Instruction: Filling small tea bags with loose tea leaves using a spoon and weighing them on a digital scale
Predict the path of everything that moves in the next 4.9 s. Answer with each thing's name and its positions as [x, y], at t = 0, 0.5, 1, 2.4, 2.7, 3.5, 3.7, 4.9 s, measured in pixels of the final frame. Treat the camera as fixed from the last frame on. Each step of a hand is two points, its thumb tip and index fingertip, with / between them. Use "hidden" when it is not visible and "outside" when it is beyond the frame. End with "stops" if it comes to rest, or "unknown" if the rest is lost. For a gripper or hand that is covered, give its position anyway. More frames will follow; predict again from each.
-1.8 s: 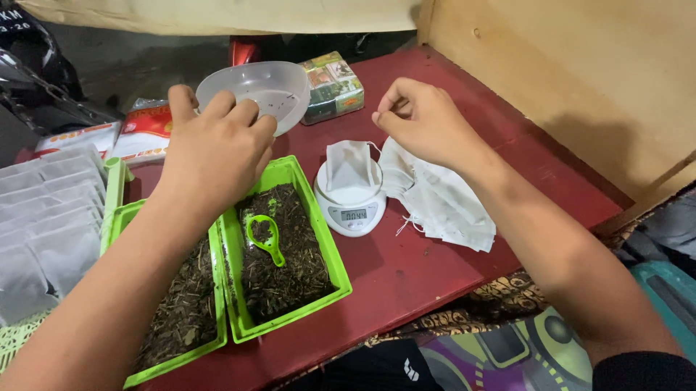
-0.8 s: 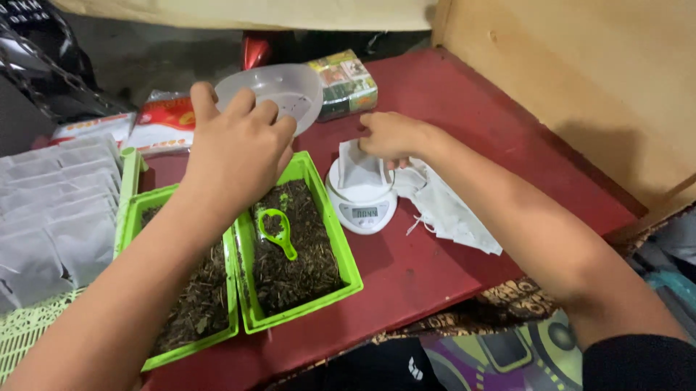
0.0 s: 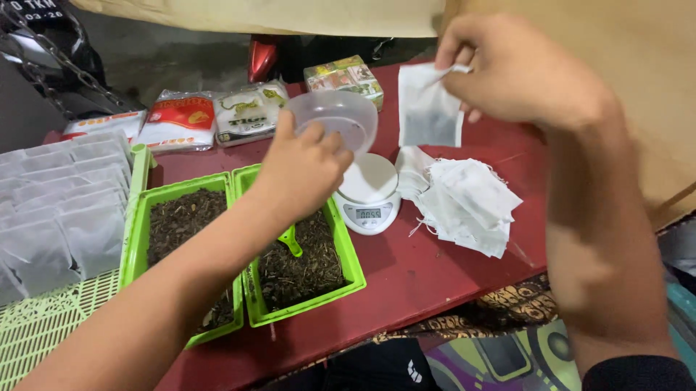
clear plastic bowl: [331, 123] [374, 155] [362, 166] stops
white drawstring tea bag: [431, 106] [429, 91] [396, 112] [221, 187] [219, 188] [223, 191] [224, 191] [245, 227]
green plastic spoon: [290, 241] [290, 241] hidden [268, 228] [291, 204] [303, 211] [309, 217] [313, 176]
left hand: [336, 167]/[334, 159] [379, 204]/[375, 198] [389, 201]/[348, 170] [215, 220]/[198, 159] [219, 223]/[202, 169] [224, 228]/[205, 189] [226, 231]/[203, 195] [254, 263]/[236, 213]
right hand: [464, 79]/[445, 76] [465, 69]/[449, 63] [419, 89]/[416, 86] [296, 237]/[289, 236] [308, 195]/[302, 189] [305, 192]/[295, 192] [301, 197]/[289, 193] [332, 130]/[326, 141]

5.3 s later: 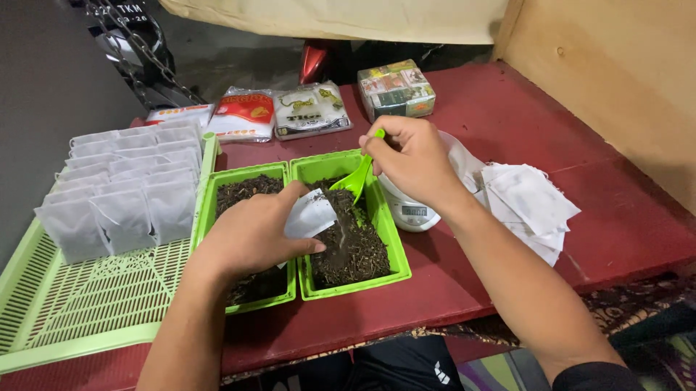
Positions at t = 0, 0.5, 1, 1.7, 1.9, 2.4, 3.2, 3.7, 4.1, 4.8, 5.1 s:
white drawstring tea bag: [309, 216] [309, 220] [308, 218] [305, 215] [304, 216] [308, 217] [305, 215] [303, 213] [305, 215] [300, 190] [299, 180]
green plastic spoon: [359, 176] [362, 176] [359, 186] [356, 189] [357, 178] [344, 183] [336, 211] [354, 179] [348, 178] [346, 203] [348, 201]
left hand: [316, 250]/[306, 201] [316, 251]/[306, 207] [316, 249]/[302, 208] [311, 245]/[297, 207] [313, 246]/[296, 210] [314, 248]/[297, 210] [313, 244]/[295, 207] [309, 243]/[291, 207] [312, 246]/[293, 210] [310, 223]/[289, 187] [319, 207]/[291, 178]
right hand: [369, 143]/[359, 153] [370, 149]/[368, 155] [364, 161]/[362, 161] [365, 168]/[356, 171] [377, 148]/[370, 154] [367, 150]/[359, 159] [343, 195]/[334, 205] [378, 146]/[371, 151] [373, 146]/[366, 150] [364, 172]/[354, 174] [373, 164]/[367, 160]

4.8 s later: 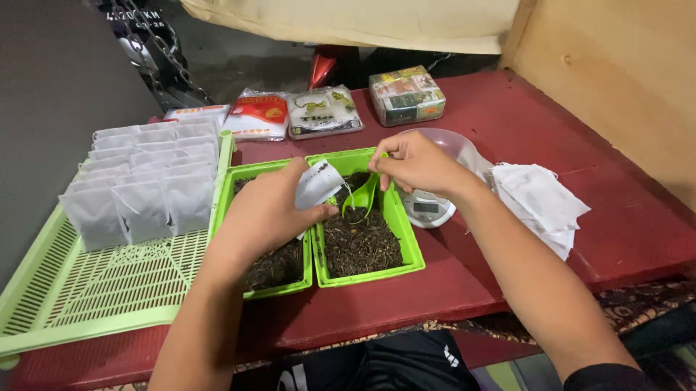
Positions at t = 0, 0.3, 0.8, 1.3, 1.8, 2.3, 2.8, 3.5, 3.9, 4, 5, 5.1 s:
white drawstring tea bag: [318, 185] [319, 173] [343, 162] [355, 181] [346, 185] [348, 192] [356, 174] [349, 183] [345, 194] [353, 189] [342, 191] [341, 191]
green plastic spoon: [364, 195] [366, 195] [364, 213] stops
left hand: [327, 217]/[306, 182] [337, 200]/[310, 172] [363, 193]/[325, 162] [350, 182]/[338, 158] [338, 170]/[330, 166] [342, 173]/[338, 166] [342, 178]/[346, 152] [346, 189]/[335, 182] [351, 193]/[342, 181] [361, 212]/[347, 166] [355, 215]/[352, 180] [352, 214]/[351, 181]
right hand: [379, 170]/[369, 172] [387, 164]/[381, 160] [369, 156]/[367, 127] [363, 154]/[353, 152] [364, 164]/[359, 165] [362, 185]/[359, 190] [366, 163]/[357, 159] [356, 183]/[352, 176] [361, 186]/[357, 182] [368, 170]/[365, 171] [365, 202]/[346, 206] [365, 203]/[341, 209]

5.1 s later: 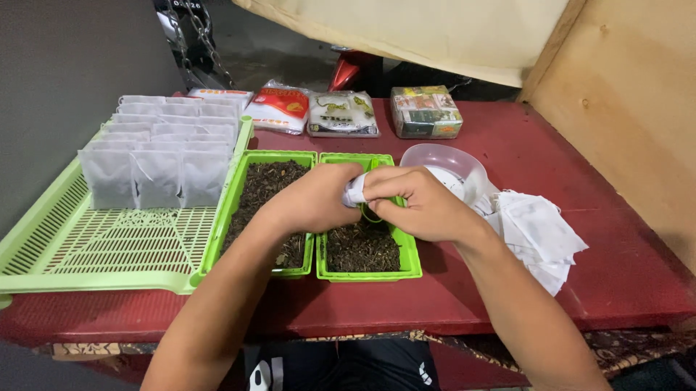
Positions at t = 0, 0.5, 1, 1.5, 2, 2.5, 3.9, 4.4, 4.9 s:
white drawstring tea bag: [355, 190] [358, 190] [368, 174] [371, 179] [372, 180] [380, 170] [378, 170] [378, 171] [373, 167]
left hand: [362, 214]/[365, 183] [367, 205]/[371, 195] [373, 192]/[364, 200] [374, 191]/[370, 206] [390, 186]/[380, 203] [382, 186]/[374, 178] [374, 167]/[368, 168] [371, 169]/[367, 164] [365, 167]/[360, 166]
right hand: [376, 205]/[353, 207] [366, 205]/[348, 205] [379, 169]/[372, 176] [384, 173]/[386, 180] [388, 172]/[390, 183] [404, 157]/[405, 165] [381, 168]/[387, 168] [380, 172]/[390, 172] [382, 161]/[384, 159]

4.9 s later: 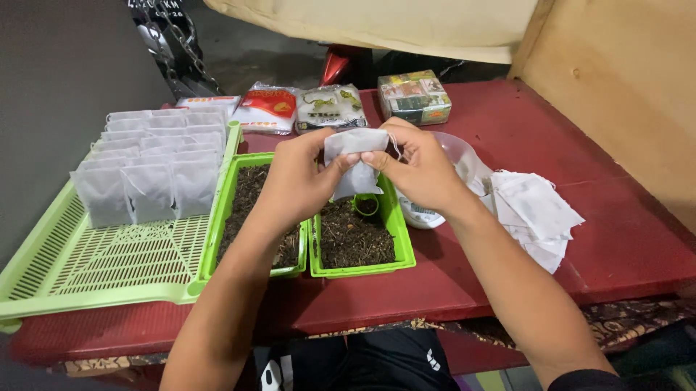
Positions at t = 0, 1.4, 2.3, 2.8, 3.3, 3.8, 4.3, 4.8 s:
white drawstring tea bag: [356, 159] [369, 155] [439, 122] [441, 134] [433, 133] [429, 137] [437, 133] [435, 135]
left hand: [347, 160]/[342, 159] [373, 182]/[358, 165] [410, 168]/[406, 157] outside [513, 328]/[516, 328] [414, 139]/[415, 119] [422, 131]/[408, 133] [416, 130]/[408, 134]
right hand: [364, 153]/[366, 150] [366, 145]/[373, 144] [436, 113]/[445, 118] [446, 126]/[449, 127] [440, 124]/[436, 122] [436, 132]/[433, 124] [447, 132]/[450, 128] [448, 126]/[448, 128]

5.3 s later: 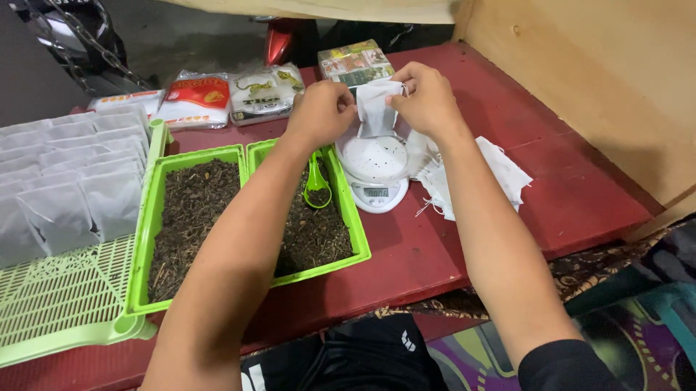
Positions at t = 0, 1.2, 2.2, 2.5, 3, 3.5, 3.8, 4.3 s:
white drawstring tea bag: [376, 109] [373, 106] [371, 106] [372, 105] [372, 104] [374, 103] [376, 84] [370, 80]
left hand: [348, 108]/[350, 111] [348, 98]/[345, 95] [349, 102]/[344, 106] [350, 102]/[345, 104] [348, 102]/[345, 105] [354, 107]/[361, 106] [356, 87]/[362, 88] [365, 76]/[357, 93]
right hand: [390, 100]/[392, 85] [402, 81]/[401, 79] [391, 96]/[392, 101] [390, 93]/[393, 97] [390, 88]/[392, 93] [386, 90]/[381, 92] [402, 75]/[384, 69] [396, 60]/[380, 63]

